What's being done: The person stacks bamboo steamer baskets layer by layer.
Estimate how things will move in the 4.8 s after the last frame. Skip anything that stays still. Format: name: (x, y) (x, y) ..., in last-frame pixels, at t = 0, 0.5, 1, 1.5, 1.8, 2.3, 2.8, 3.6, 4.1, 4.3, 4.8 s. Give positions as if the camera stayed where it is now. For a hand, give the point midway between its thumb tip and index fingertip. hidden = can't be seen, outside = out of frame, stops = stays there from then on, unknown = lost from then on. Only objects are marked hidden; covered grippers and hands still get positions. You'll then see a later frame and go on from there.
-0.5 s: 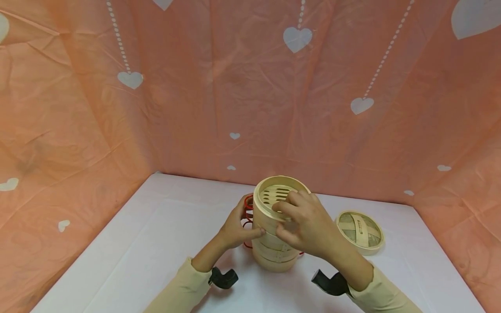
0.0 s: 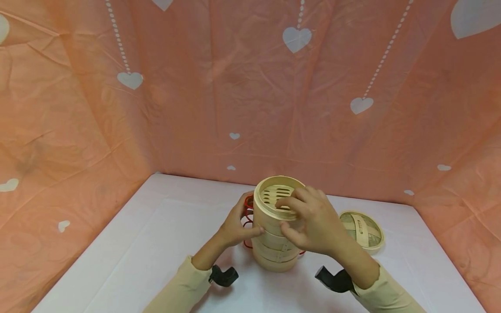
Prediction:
left hand: (261, 209) (256, 200) (258, 199) stops
right hand: (277, 216) (299, 207) (320, 204) (332, 212) (331, 219) (338, 228) (343, 233) (346, 240) stops

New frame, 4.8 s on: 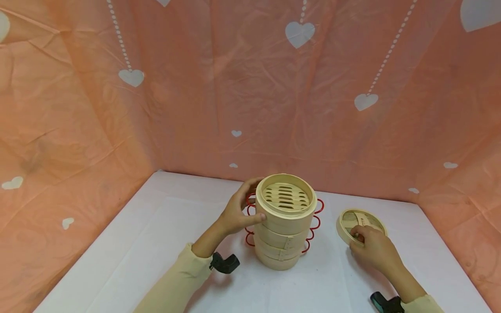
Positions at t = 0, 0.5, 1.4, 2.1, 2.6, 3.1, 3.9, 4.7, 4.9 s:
bamboo steamer lid: (362, 229) (362, 229) (359, 222) (354, 202) (347, 192) (337, 182) (317, 173) (295, 181) (291, 183)
right hand: (349, 241) (348, 239) (351, 229) (349, 213) (343, 204) (337, 195) (317, 190) (298, 200) (295, 202)

